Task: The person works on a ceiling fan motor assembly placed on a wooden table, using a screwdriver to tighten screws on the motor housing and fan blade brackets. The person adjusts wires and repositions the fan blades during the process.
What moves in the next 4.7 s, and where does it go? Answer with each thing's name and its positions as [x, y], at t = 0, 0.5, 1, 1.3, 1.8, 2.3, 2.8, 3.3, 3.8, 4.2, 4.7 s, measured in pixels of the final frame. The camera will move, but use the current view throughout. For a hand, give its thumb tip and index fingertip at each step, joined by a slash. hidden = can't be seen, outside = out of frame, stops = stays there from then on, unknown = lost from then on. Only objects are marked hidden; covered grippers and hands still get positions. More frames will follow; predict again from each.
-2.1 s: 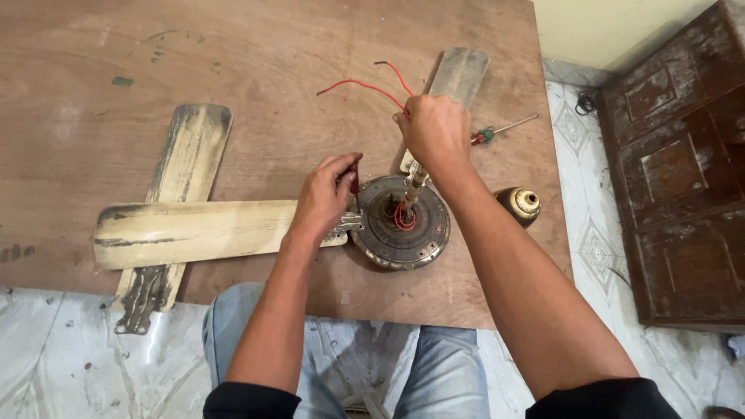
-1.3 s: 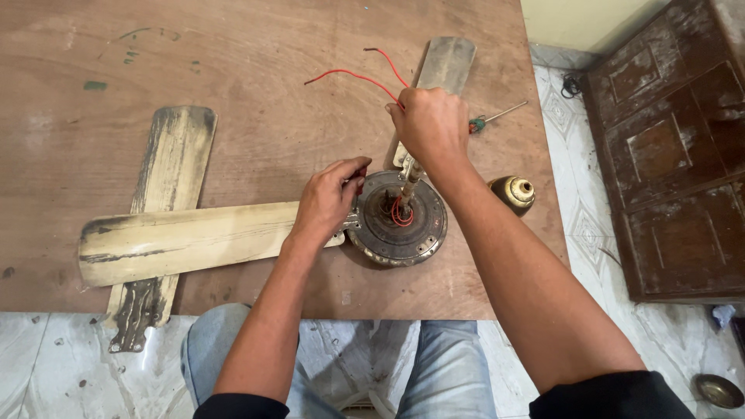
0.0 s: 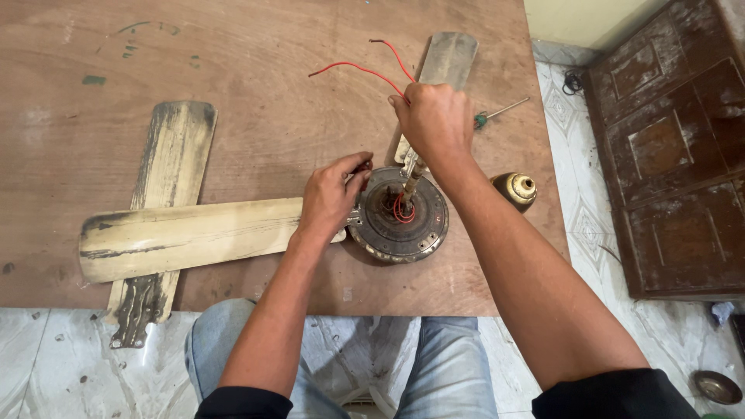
right hand: [391, 98]/[412, 108] [393, 98]/[413, 108] [405, 94]/[421, 103] [381, 128]/[397, 65] [389, 116]/[412, 109] [393, 110]/[413, 112] [393, 108]/[415, 112] [395, 108]/[414, 111] [395, 107]/[420, 113] stops

